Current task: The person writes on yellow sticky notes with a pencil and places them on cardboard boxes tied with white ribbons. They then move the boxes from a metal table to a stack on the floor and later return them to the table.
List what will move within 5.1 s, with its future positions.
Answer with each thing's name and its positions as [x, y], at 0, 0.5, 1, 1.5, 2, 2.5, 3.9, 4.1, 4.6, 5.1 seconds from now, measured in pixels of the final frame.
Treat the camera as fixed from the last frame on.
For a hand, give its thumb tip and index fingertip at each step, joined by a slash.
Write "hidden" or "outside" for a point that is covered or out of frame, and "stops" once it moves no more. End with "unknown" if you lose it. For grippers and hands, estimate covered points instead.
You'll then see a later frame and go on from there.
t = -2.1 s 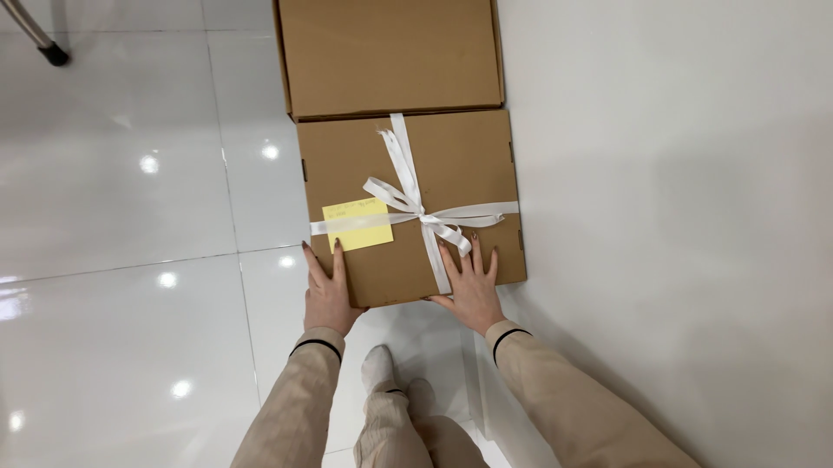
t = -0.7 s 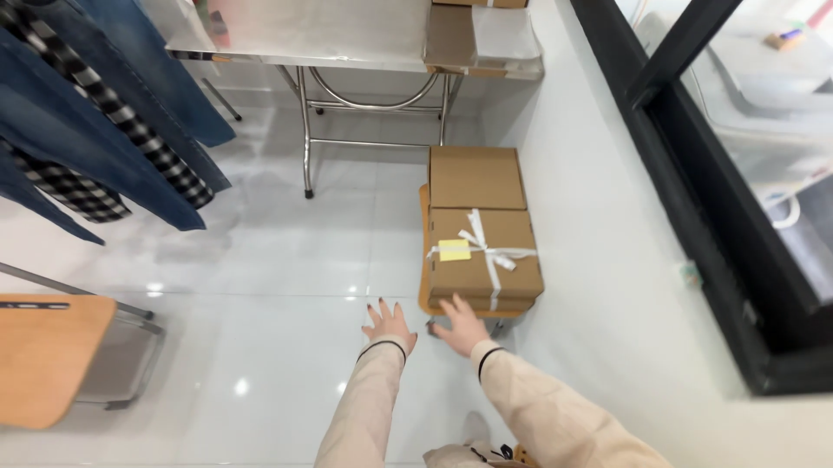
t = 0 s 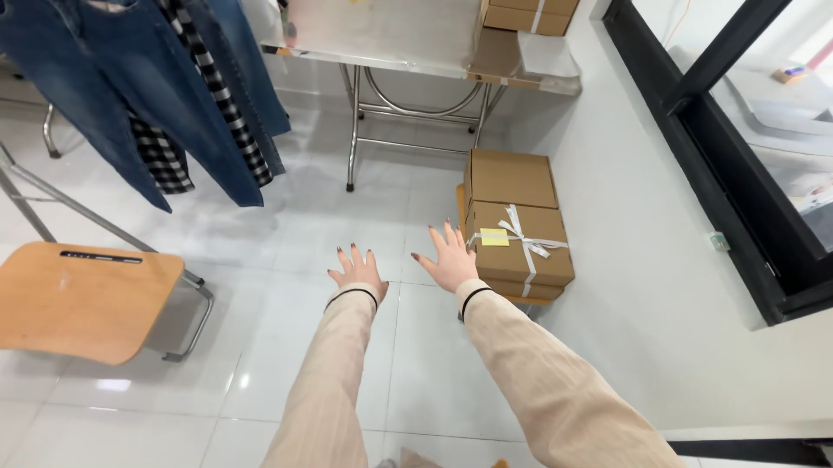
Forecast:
left hand: [388, 281]/[368, 254] [334, 235]/[318, 204] [327, 163]/[316, 136] [370, 95]/[362, 73] [409, 18]/outside outside outside outside outside outside
right hand: [414, 253]/[429, 230] [365, 209]/[387, 184] [357, 146]/[381, 126] [398, 78]/[417, 65] [439, 7]/outside outside outside outside outside outside

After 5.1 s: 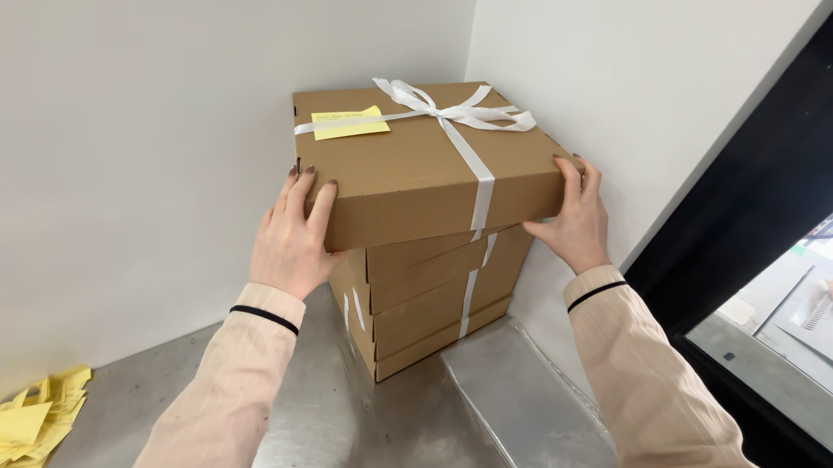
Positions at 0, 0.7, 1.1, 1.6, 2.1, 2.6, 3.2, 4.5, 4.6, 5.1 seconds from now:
cardboard box with white ribbon bow and yellow sticky note: [427, 153] [414, 242] [403, 246] [403, 249] [387, 274] [391, 322] outside hidden hidden hidden
left hand: [332, 251]/[332, 187] [312, 337]/[238, 287] [298, 335]/[265, 292] [281, 362]/[278, 330] [254, 407]/[253, 378] [272, 458]/[267, 430] outside unknown
right hand: [527, 228]/[557, 159] [582, 265]/[595, 216] [555, 265]/[546, 229] [587, 269]/[568, 249] [567, 297]/[554, 274] [550, 344]/[540, 324] outside unknown

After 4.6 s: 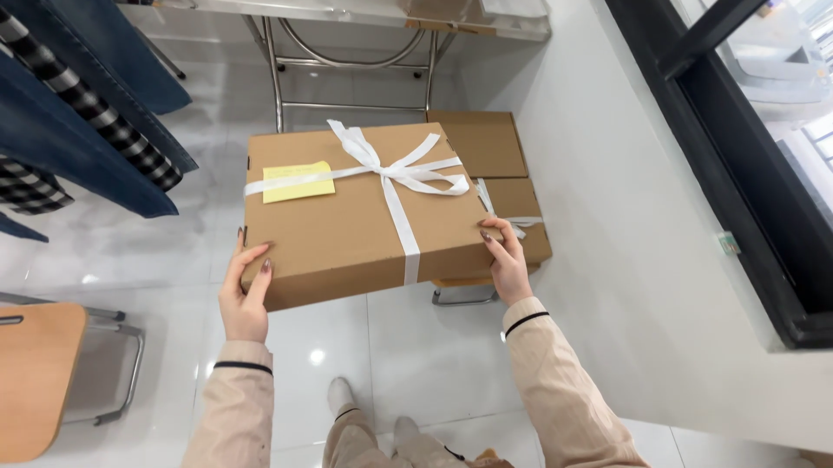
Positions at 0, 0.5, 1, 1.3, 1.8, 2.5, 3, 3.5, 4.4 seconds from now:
cardboard box with white ribbon bow and yellow sticky note: [364, 208] [389, 290] [453, 307] [510, 288] [521, 238] [497, 201] [487, 209] stops
left hand: [271, 264]/[267, 247] [293, 364]/[292, 346] [375, 367]/[374, 349] [458, 330]/[456, 316] [485, 255]/[486, 248] [459, 205]/[465, 206] [460, 219]/[460, 218] [456, 250]/[442, 245] [486, 282]/[469, 263]
right hand: [485, 235]/[484, 226] [513, 322]/[511, 313] [578, 351]/[574, 344] [630, 321]/[627, 315] [617, 256]/[615, 255] [564, 212]/[563, 213] [537, 216]/[538, 215] [531, 223]/[535, 219] [556, 274]/[566, 256]

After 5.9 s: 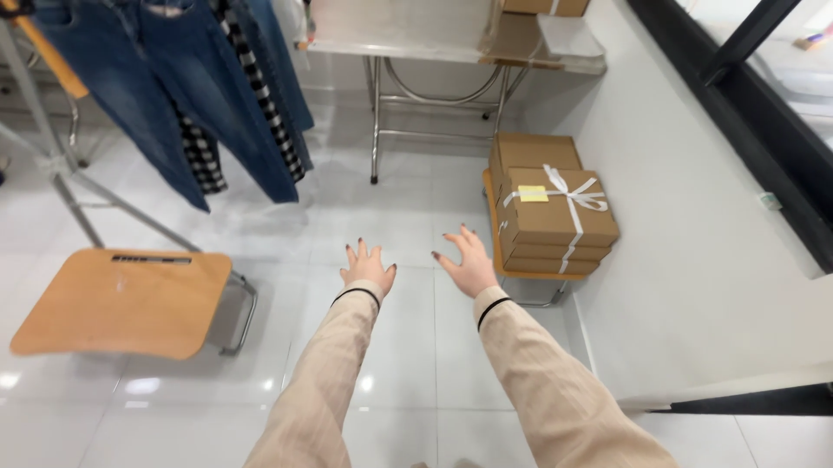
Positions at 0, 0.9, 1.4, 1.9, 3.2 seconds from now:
left hand: [394, 266]/[378, 250] [427, 120]/[417, 112] [462, 30]/[455, 23] outside outside
right hand: [435, 255]/[443, 236] [460, 108]/[468, 98] [492, 20]/[502, 14] outside outside

